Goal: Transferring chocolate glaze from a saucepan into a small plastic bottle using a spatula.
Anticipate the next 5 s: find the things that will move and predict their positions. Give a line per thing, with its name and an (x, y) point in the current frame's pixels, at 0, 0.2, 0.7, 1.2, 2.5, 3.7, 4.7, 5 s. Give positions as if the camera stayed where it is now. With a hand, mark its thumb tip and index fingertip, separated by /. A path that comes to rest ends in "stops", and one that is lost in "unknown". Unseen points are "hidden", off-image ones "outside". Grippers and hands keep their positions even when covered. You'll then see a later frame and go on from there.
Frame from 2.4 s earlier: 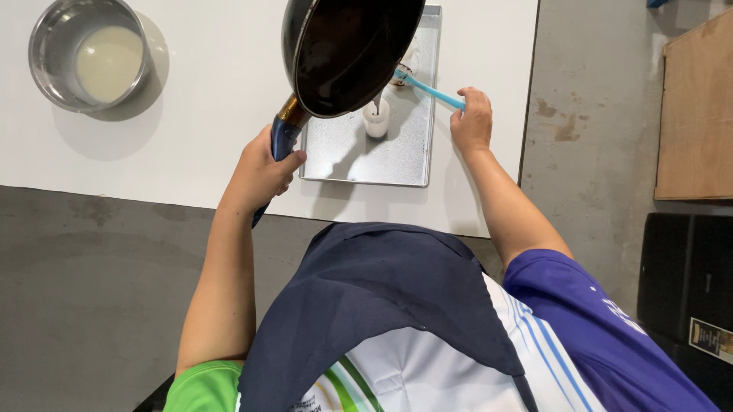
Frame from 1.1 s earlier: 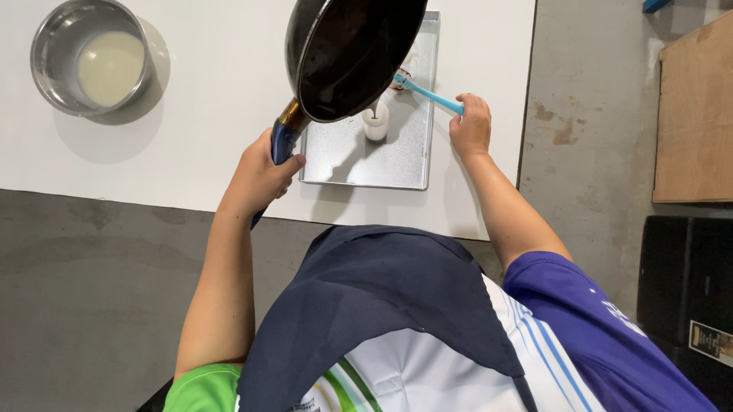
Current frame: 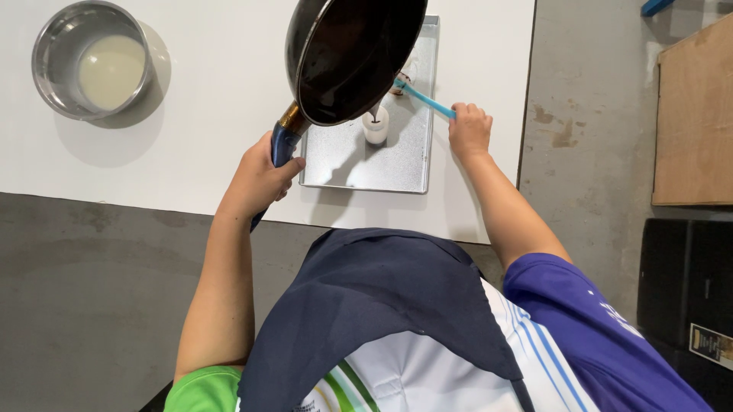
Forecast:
spatula with light blue handle: (426, 100) (437, 92) (488, 97) (483, 110) (396, 160) stops
right hand: (452, 120)/(453, 111) (467, 122)/(468, 115) (508, 131)/(518, 134) (504, 141)/(513, 144) (424, 186)/(431, 183) stops

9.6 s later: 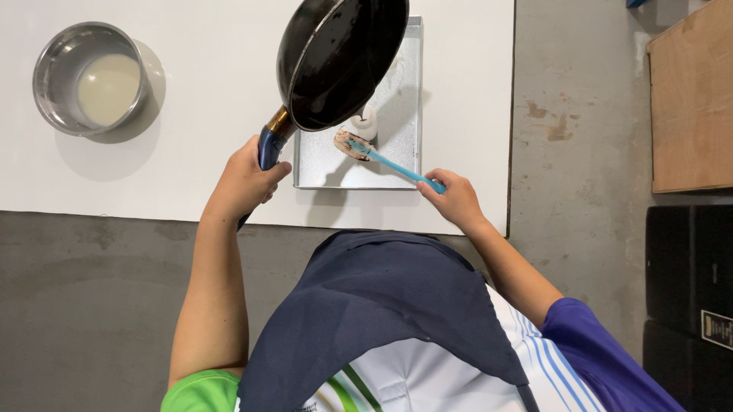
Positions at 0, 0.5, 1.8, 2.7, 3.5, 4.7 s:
spatula with light blue handle: (389, 162) (389, 165) (390, 166) (422, 108) (421, 42) (358, 29)
right hand: (418, 187)/(425, 186) (418, 188)/(425, 187) (419, 189)/(426, 190) (443, 149)/(447, 141) (458, 81)/(459, 77) (443, 17)/(427, 19)

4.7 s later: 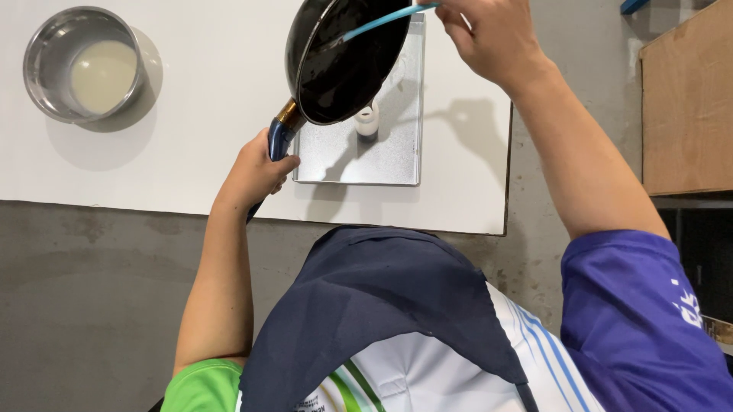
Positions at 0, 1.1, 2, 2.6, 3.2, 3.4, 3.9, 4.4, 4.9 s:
spatula with light blue handle: (372, 24) (342, 47) (358, 67) (360, 88) (369, 70) (368, 68) (405, 124) (388, 155) (393, 154)
right hand: (458, 15)/(443, 17) (390, 12)/(376, 12) (382, 51)/(392, 62) (377, 63)/(400, 84) (400, 39)/(414, 64) (401, 37)/(414, 60) (467, 106)/(451, 103) (420, 182)/(418, 173) (428, 181)/(417, 181)

